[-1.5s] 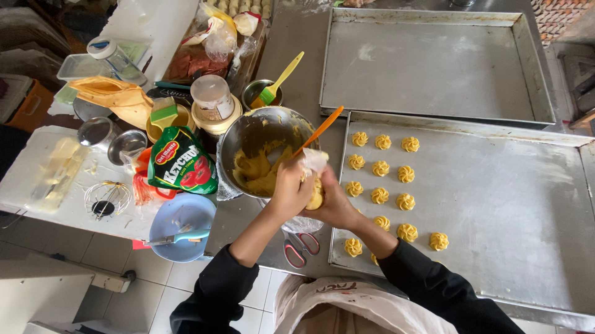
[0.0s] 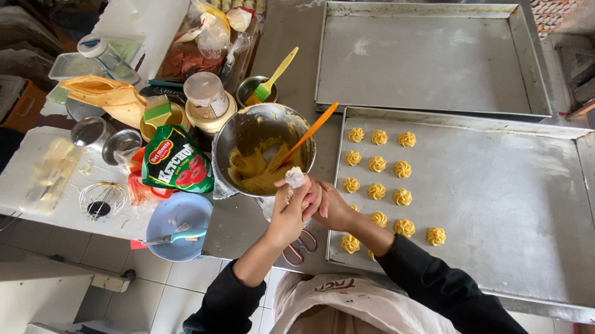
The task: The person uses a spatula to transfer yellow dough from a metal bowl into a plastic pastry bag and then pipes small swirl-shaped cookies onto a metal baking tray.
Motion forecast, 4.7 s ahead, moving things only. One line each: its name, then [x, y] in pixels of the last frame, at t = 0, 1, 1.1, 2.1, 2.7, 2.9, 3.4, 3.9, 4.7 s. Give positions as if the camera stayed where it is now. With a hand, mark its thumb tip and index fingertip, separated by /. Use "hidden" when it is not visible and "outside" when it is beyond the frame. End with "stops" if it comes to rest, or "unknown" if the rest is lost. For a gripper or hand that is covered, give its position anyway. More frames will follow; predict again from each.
dough-filled plastic pastry bag: [299, 188] [342, 185] [344, 184] [379, 206] [376, 198] [359, 200] [286, 138] [264, 112] [260, 109]
clear piping bag with metal nozzle: [271, 210] [271, 210] [309, 232] [381, 233] [383, 201] [358, 196] [296, 147] [273, 127] [266, 123]
left hand: [306, 179]/[308, 195] [299, 262]/[301, 259] [309, 257]/[309, 247] [395, 229]/[344, 170] [415, 186]/[348, 151] [397, 155]/[328, 76] [293, 143]/[294, 122] [248, 82]/[250, 50] [272, 86]/[290, 101]
right hand: [304, 212]/[297, 199] [343, 155]/[344, 173] [347, 150]/[349, 170] [424, 160]/[395, 146] [382, 241]/[349, 197] [382, 245]/[325, 203] [307, 111]/[282, 123] [275, 134]/[263, 109] [277, 153]/[259, 117]

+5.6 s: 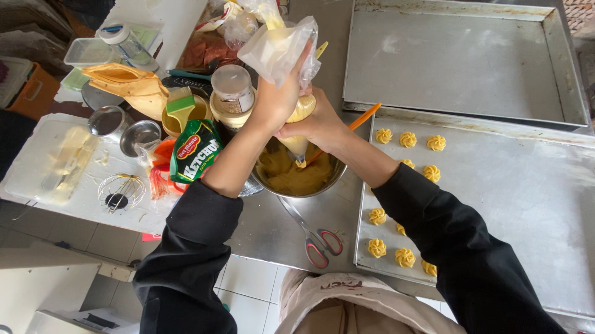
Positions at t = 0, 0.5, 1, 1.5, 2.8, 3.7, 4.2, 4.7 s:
dough-filled plastic pastry bag: [292, 97] [291, 98] [277, 121] [279, 124] [525, 197] [520, 189] [517, 188] [523, 192]
clear piping bag with metal nozzle: [293, 109] [292, 110] [279, 133] [280, 138] [512, 211] [512, 206] [509, 205] [515, 207]
left hand: [306, 49]/[308, 54] [302, 51]/[304, 58] [290, 97]/[291, 100] [300, 87]/[297, 98] [517, 213]/[508, 203] [525, 213]/[533, 199] [526, 209]/[533, 196] [535, 213]/[541, 201]
right hand: [279, 134]/[275, 96] [280, 134]/[276, 97] [267, 161]/[267, 134] [266, 156]/[266, 131] [501, 220]/[535, 196] [503, 205]/[515, 192] [500, 203]/[515, 190] [506, 207]/[519, 197]

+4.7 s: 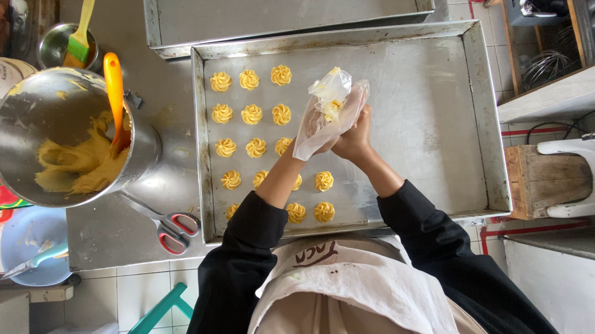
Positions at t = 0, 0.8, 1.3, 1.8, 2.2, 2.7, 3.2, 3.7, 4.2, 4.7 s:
dough-filled plastic pastry bag: [331, 104] [318, 107] [314, 100] [322, 96] [318, 93] [349, 61] [366, 62] [342, 66] [340, 69] [337, 68]
clear piping bag with metal nozzle: [328, 122] [316, 126] [311, 118] [318, 114] [315, 112] [345, 78] [358, 76] [338, 77] stops
left hand: [349, 122]/[354, 107] [338, 122]/[344, 111] [336, 112]/[343, 104] [340, 111]/[348, 104] [339, 111]/[347, 106] [364, 75]/[371, 76] [368, 69]/[375, 32] [355, 63]/[353, 33] [354, 70]/[350, 40] [350, 64]/[346, 35]
right hand: [315, 126]/[324, 112] [303, 129]/[311, 114] [298, 123]/[307, 105] [310, 116]/[319, 108] [311, 118]/[321, 114] [333, 139]/[326, 102] [304, 99]/[303, 76] [296, 104]/[295, 82] [297, 105]/[296, 81] [296, 100]/[296, 75]

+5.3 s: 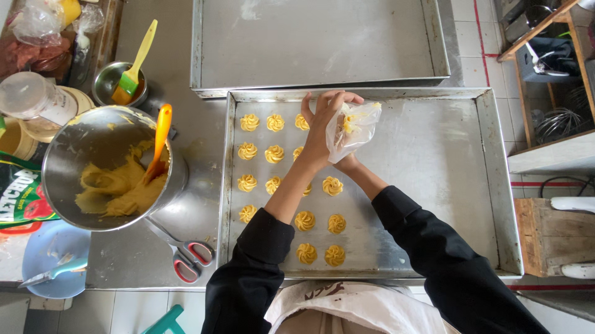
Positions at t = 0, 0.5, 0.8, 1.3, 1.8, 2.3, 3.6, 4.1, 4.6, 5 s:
dough-filled plastic pastry bag: [351, 124] [350, 122] [353, 121] [362, 105] [377, 102] [355, 98] [354, 90] [353, 90] [353, 90] [380, 92]
clear piping bag with metal nozzle: [350, 135] [349, 131] [351, 131] [359, 119] [372, 115] [350, 107] [349, 100] [349, 100] [348, 100] [376, 104]
left hand: [360, 126]/[351, 90] [358, 123]/[346, 84] [361, 127]/[351, 87] [372, 124]/[369, 93] [406, 102]/[398, 71] [372, 106]/[378, 95] [365, 96]/[372, 84] [363, 98]/[373, 87] [361, 97]/[369, 86] [383, 103]/[383, 67]
right hand: [308, 150]/[310, 126] [308, 143]/[310, 119] [310, 144]/[312, 120] [335, 136]/[343, 105] [339, 103]/[354, 74] [326, 108]/[337, 83] [322, 113]/[330, 87] [322, 109]/[330, 82] [321, 114]/[329, 87] [342, 118]/[356, 74]

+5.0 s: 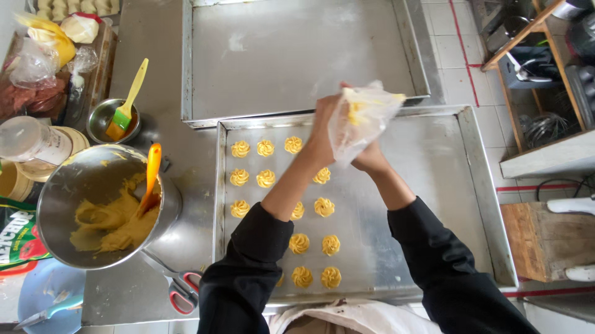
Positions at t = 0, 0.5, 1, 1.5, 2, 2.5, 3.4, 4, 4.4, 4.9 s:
dough-filled plastic pastry bag: [360, 116] [399, 201] [419, 243] [411, 254] [402, 254] [408, 258] [406, 269] [414, 271] [409, 258] [430, 227]
clear piping bag with metal nozzle: [357, 127] [389, 212] [410, 252] [406, 265] [397, 265] [404, 269] [401, 280] [409, 281] [404, 269] [425, 237]
left hand: [364, 126]/[360, 93] [412, 227]/[418, 199] [441, 283]/[447, 260] [434, 280]/[435, 259] [429, 279]/[430, 260] [428, 283]/[429, 265] [415, 277]/[416, 264] [422, 278]/[424, 268] [424, 278]/[427, 269] [434, 238]/[438, 231]
right hand: [326, 143]/[336, 101] [354, 217]/[367, 200] [384, 260]/[392, 239] [379, 269]/[386, 245] [374, 267]/[382, 244] [376, 267]/[381, 246] unknown

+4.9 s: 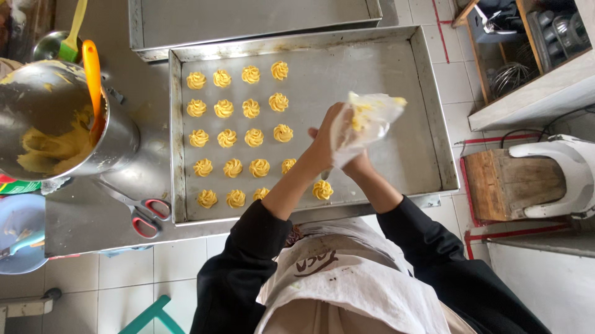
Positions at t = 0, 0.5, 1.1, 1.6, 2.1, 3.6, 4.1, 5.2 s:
dough-filled plastic pastry bag: [360, 123] [332, 112] [331, 119] [335, 125] [330, 124] [357, 71] [331, 75] [332, 84]
clear piping bag with metal nozzle: [355, 134] [326, 123] [328, 129] [332, 134] [327, 134] [353, 83] [327, 88] [330, 95]
left hand: [361, 129]/[364, 122] [351, 122]/[355, 117] [345, 134]/[349, 133] [351, 139]/[350, 143] [343, 141]/[346, 141] [364, 85]/[358, 63] [356, 83]/[353, 68] [355, 94]/[356, 81]
right hand: [320, 139]/[329, 116] [322, 135]/[346, 106] [317, 144]/[340, 116] [379, 161]/[396, 154] [323, 125]/[337, 102] [323, 114]/[321, 90] [312, 113]/[309, 102] [310, 120]/[311, 107]

